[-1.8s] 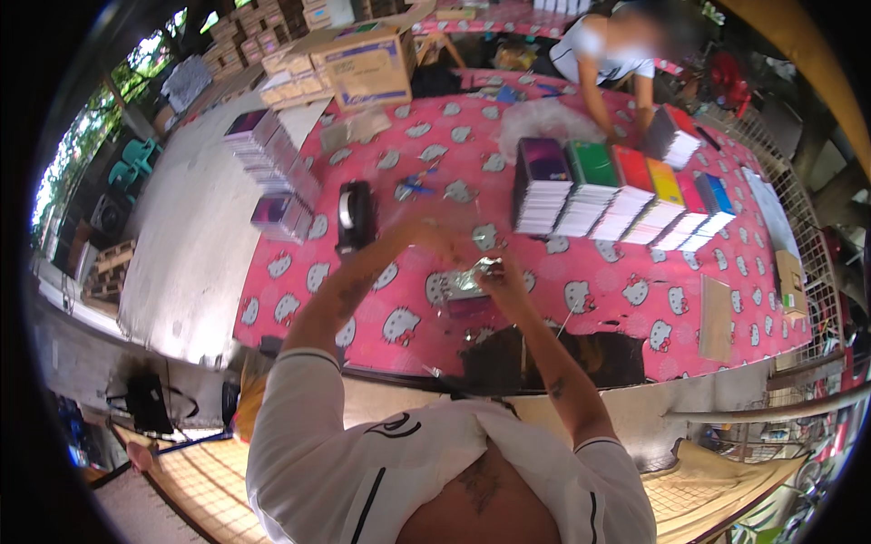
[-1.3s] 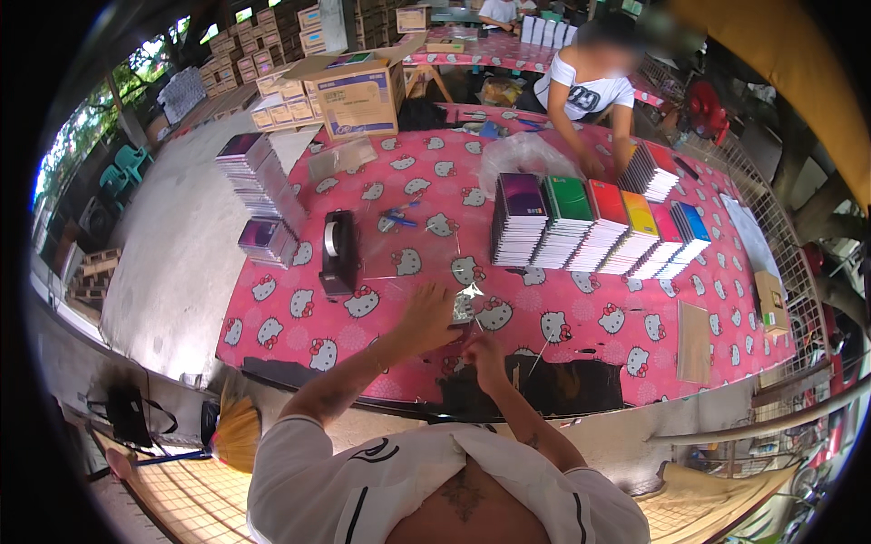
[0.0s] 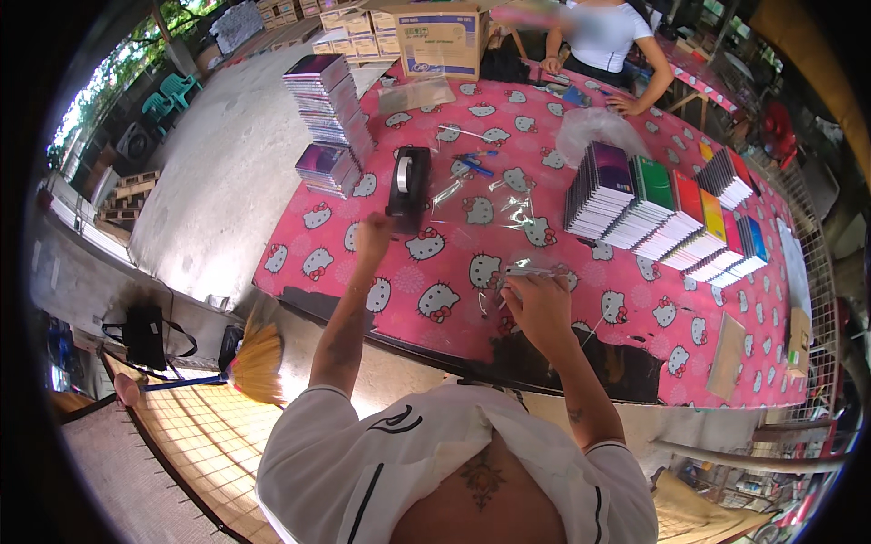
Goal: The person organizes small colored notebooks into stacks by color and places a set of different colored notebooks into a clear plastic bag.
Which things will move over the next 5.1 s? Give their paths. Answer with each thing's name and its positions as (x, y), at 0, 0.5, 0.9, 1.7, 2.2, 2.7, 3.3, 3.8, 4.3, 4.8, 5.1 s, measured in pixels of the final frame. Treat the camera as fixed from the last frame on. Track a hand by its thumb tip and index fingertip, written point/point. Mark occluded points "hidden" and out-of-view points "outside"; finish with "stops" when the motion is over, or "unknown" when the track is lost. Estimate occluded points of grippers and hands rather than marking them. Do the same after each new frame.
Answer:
plastic-wrapped notebook pack with purple cover: (528, 286) (524, 285) (530, 287) (534, 281) (529, 281) (535, 294) (534, 280) (529, 279) (535, 283) (521, 287) (394, 184)
left hand: (395, 221)/(390, 219) (508, 273)/(519, 267) (531, 276)/(539, 274) (528, 277)/(543, 258) (514, 270)/(517, 252) (517, 293)/(528, 277) (494, 245)/(490, 226) (398, 216)/(400, 216) (530, 267)/(531, 252) (504, 291)/(507, 258) (386, 202)/(370, 183)
right hand: (510, 293)/(514, 283) (516, 296)/(526, 271) (527, 318)/(533, 287) (525, 288)/(526, 267) (526, 269)/(529, 239) (530, 299)/(532, 280) (535, 280)/(540, 264) (536, 278)/(540, 265) (538, 279)/(548, 258) (531, 320)/(547, 292) (525, 330)/(537, 292)

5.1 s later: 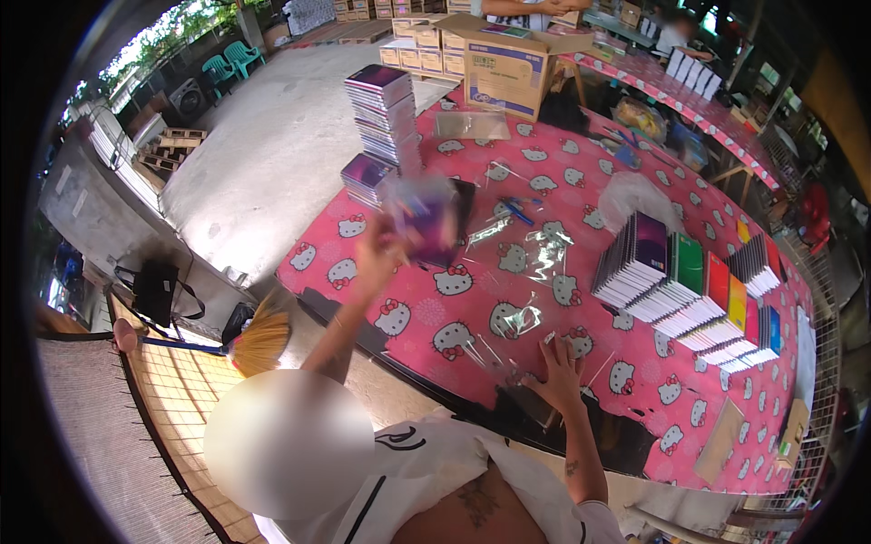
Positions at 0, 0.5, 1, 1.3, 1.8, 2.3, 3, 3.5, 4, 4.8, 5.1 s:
plastic-wrapped notebook pack with purple cover: (423, 220) (373, 163) stops
blue notebook: (770, 328) (770, 328) (770, 328) (770, 328) (772, 330) (648, 415) hidden hidden hidden hidden hidden
yellow notebook: (736, 302) (736, 302) (736, 302) (736, 302) (736, 302) (736, 302) (646, 409) (657, 406) (657, 425) (718, 443) (718, 443)
green notebook: (686, 262) (686, 262) (686, 262) (686, 262) (686, 262) (686, 262) (681, 410) (643, 428) (642, 418) (638, 433) hidden
pink notebook: (751, 320) (751, 320) (751, 320) (751, 320) (751, 320) (751, 320) (751, 320) (751, 320) (751, 320) (699, 425) (706, 457)
red notebook: hidden hidden hidden hidden hidden hidden (718, 280) (718, 280) (718, 280) (735, 298) (704, 403)
left hand: (413, 234)/(400, 211) (368, 175)/(364, 181) (507, 345)/(511, 313) (615, 347)/(628, 316) (727, 392)/(746, 364) (647, 378)/(654, 351) (693, 374)/(668, 379) (634, 419)/(655, 408) (625, 413)/(637, 391) (695, 313)/(717, 301) (684, 393)/(679, 382)
right hand: (527, 380)/(545, 345) (500, 396)/(523, 348) (576, 382)/(603, 358) (753, 355)/(765, 352) (770, 357)/(783, 339) (708, 350)/(725, 323) (659, 401)/(652, 397) (708, 367)/(716, 354) (650, 398)/(652, 388) (679, 407)/(684, 399) (689, 382)/(692, 372)

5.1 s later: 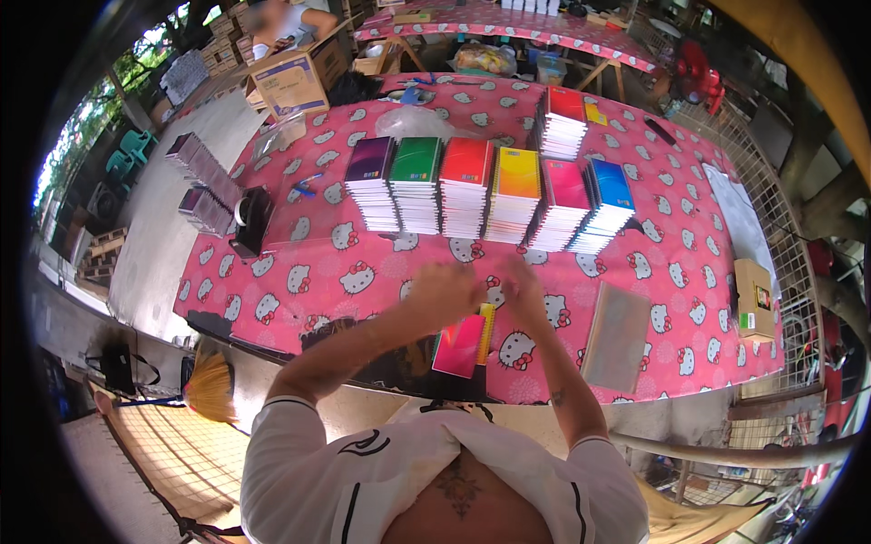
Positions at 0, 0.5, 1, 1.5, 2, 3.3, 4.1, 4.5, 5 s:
stack of assorted colored notebooks: hidden hidden hidden hidden (459, 329) (414, 328) stops
red notebook: (463, 292) (435, 344) (435, 344) (435, 344) hidden hidden hidden hidden hidden
green notebook: (415, 159) (413, 162) (462, 322) (462, 322) hidden hidden hidden hidden hidden
purple notebook: (369, 159) (369, 159) (369, 159) (379, 160) (459, 314) hidden hidden hidden hidden
left hand: (480, 292)/(468, 281) (404, 186)/(407, 173) (417, 256)/(435, 232) (384, 189)/(387, 174) (450, 323)/(445, 302) (408, 353)/(403, 291) (414, 363)/(405, 314) (410, 364)/(405, 318) (401, 357)/(401, 305)
right hand: (506, 281)/(500, 268) (470, 201)/(463, 184) (508, 307)/(507, 294) (498, 330)/(501, 317) (477, 322)/(479, 315) (404, 354)/(440, 310) (394, 357)/(439, 307) (398, 360)/(428, 319) (401, 360)/(427, 311)

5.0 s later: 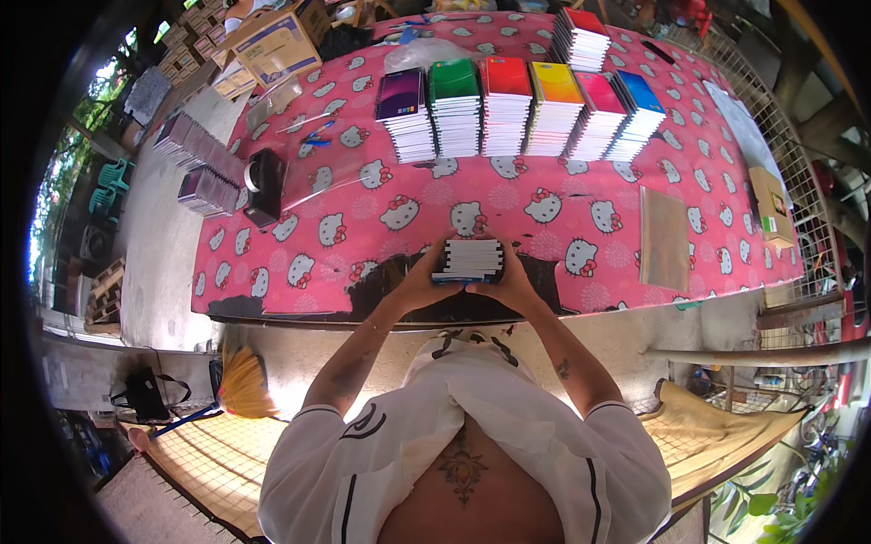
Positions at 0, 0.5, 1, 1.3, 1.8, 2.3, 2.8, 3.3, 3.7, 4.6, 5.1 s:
stack of assorted colored notebooks: (471, 260) (474, 256) (471, 249) (476, 247) (477, 256) (473, 261) (480, 263) (442, 265) (324, 283) (374, 234) (367, 233)
blue notebook: hidden hidden (490, 292) (467, 276) hidden hidden hidden hidden hidden hidden hidden
clear plastic wrapping sheet: hidden hidden hidden hidden hidden (318, 172) (318, 172) (318, 172) (323, 201) (312, 215) (312, 215)
left hand: (465, 287)/(454, 232) (461, 284)/(461, 253) (462, 298)/(452, 286) (456, 297)/(444, 274) (468, 282)/(447, 233) (478, 285)/(455, 238) (486, 292)/(470, 222) (445, 275)/(421, 238) (302, 268)/(308, 273) (359, 214)/(348, 233) (326, 213)/(337, 233)
right hand: (467, 289)/(485, 231) (484, 268)/(486, 230) (490, 243)/(481, 230) (501, 242)/(485, 227) (513, 283)/(503, 223) (463, 287)/(487, 238) (468, 285)/(481, 244) (444, 274)/(444, 231) (360, 237)/(356, 209) (398, 288)/(403, 261) (392, 228)/(398, 226)

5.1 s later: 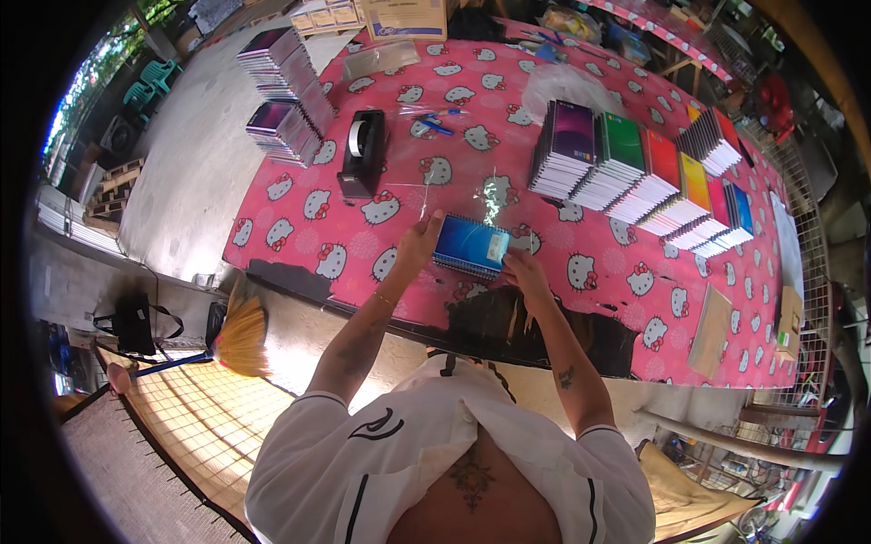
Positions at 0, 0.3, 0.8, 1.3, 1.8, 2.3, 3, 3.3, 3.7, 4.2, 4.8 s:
clear plastic wrapping sheet: (465, 231) (465, 231) (460, 227) (466, 213) (473, 236) (470, 243) (473, 241) (472, 239) (471, 244) (466, 241) (460, 241)
left hand: (437, 213)/(432, 233) (433, 215)/(434, 227) (417, 240)/(418, 236) (480, 188)/(484, 181) (472, 216)/(484, 206) (472, 200)/(483, 189) (471, 251)/(473, 249) (463, 252)/(469, 245) (466, 260)/(475, 247) (396, 221)/(389, 200) (334, 193)/(332, 196)
right hand: (505, 254)/(503, 250) (507, 257)/(504, 253) (504, 271)/(510, 258) (446, 285)/(457, 257) (450, 282)/(456, 253) (450, 283)/(455, 253) (452, 284)/(460, 258) (467, 279)/(470, 249) (531, 255)/(532, 229) (482, 273)/(486, 251) (481, 276)/(485, 259)

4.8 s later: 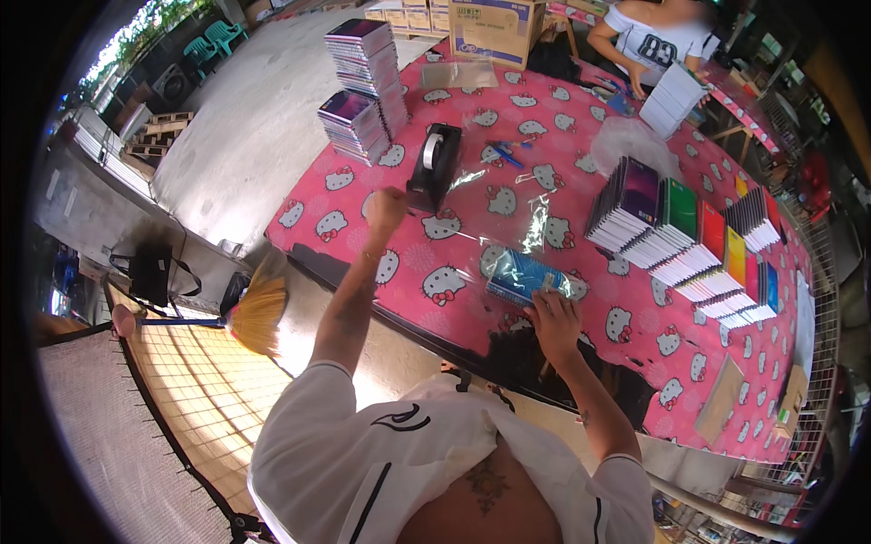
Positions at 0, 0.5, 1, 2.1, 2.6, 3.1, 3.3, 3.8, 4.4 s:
left hand: (402, 197)/(399, 200) (526, 282)/(504, 284) (529, 306)/(539, 292) (537, 261)/(535, 253) (422, 179)/(421, 179) (468, 222)/(475, 217) (518, 249)/(530, 243) (545, 261)/(563, 251) (532, 270)/(544, 248)
right hand: (530, 311)/(537, 296) (525, 308)/(536, 293) (559, 245)/(549, 254) (548, 268)/(556, 254) (521, 274)/(528, 257) (517, 270)/(528, 251) (515, 272)/(526, 249) (531, 305)/(539, 273) (542, 281)/(548, 256)

